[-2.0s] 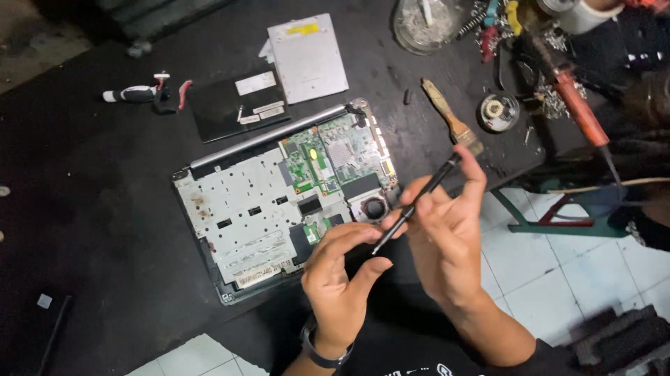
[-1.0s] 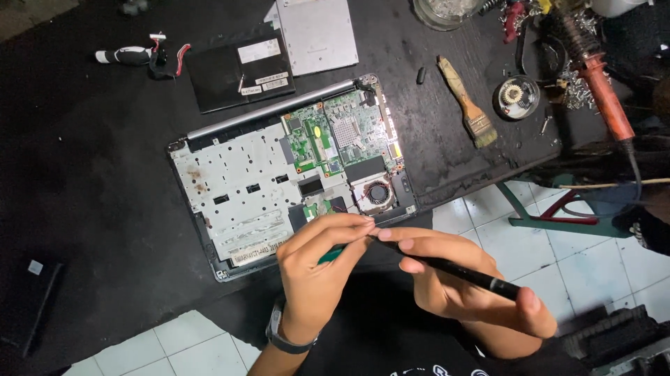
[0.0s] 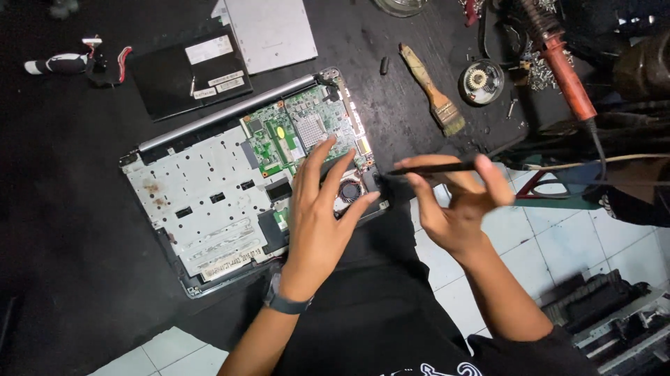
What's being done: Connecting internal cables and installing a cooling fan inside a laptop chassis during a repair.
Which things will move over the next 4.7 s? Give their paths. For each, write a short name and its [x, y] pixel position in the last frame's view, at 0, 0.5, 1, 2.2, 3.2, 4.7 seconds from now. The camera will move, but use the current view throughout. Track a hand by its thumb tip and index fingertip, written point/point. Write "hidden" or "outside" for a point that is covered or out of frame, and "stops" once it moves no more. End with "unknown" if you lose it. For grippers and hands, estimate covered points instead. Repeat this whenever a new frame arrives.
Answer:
black precision screwdriver: [434, 168] [411, 157] [393, 166] [392, 161] [404, 162] [407, 297]
left hand: [375, 193]/[351, 151] [377, 189]/[355, 147] [378, 191]/[355, 147] [377, 191]/[356, 148] [280, 53]/[271, 45] [302, 240]/[322, 244]
right hand: [414, 175]/[481, 154] [390, 162]/[438, 140] [384, 172]/[409, 157] [380, 168]/[410, 136] [394, 165]/[423, 153] [360, 253]/[340, 260]

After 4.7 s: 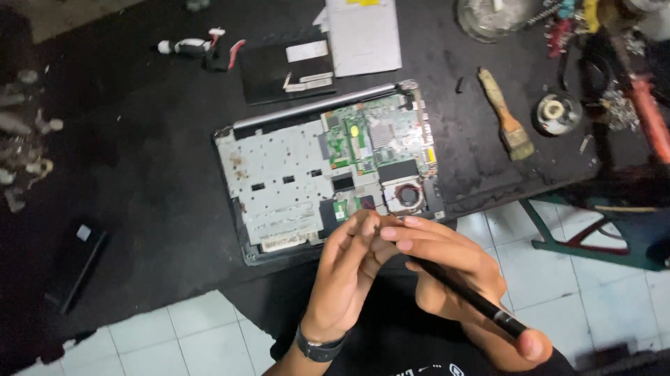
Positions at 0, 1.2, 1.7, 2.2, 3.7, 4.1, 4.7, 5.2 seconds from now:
black precision screwdriver: [464, 290] [302, 252] [304, 252] [298, 255] [309, 262] [501, 197] [471, 135] [460, 135]
left hand: [370, 222]/[386, 229] [293, 238]/[277, 200] [292, 241]/[278, 200] [295, 239]/[280, 198] [296, 238]/[287, 197] [280, 235]/[279, 199] [318, 207]/[317, 176] [307, 203]/[311, 179]
right hand: [422, 244]/[404, 245] [303, 255]/[293, 255] [298, 267]/[302, 251] [294, 268]/[296, 247] [310, 276]/[302, 256] [478, 207]/[558, 172] [470, 150]/[489, 108] [416, 111]/[422, 81]

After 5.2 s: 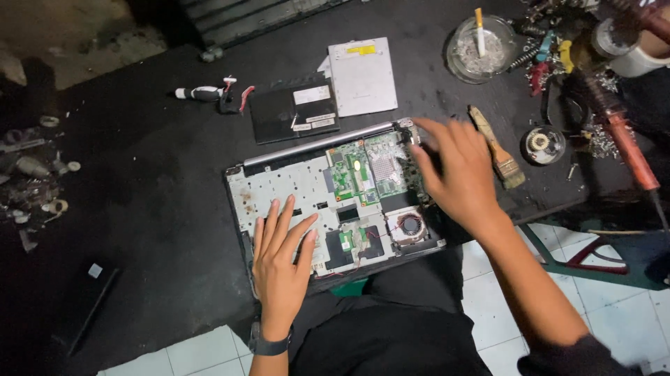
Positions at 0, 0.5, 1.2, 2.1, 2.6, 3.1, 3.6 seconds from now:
flat black laptop battery with white labels: [293, 111] [293, 111] [292, 112] [388, 125] [308, 270] [293, 235] [293, 240]
left hand: [313, 237]/[316, 214] [311, 240]/[315, 217] [308, 239]/[312, 219] [289, 250]/[296, 238] [295, 293]/[303, 263] [229, 287]/[225, 263] [256, 283]/[246, 258]
right hand: [412, 149]/[416, 122] [298, 122]/[301, 118] [302, 131]/[293, 68] [434, 110]/[405, 100] [348, 275]/[346, 227] [293, 216]/[290, 217] [282, 226]/[282, 211]

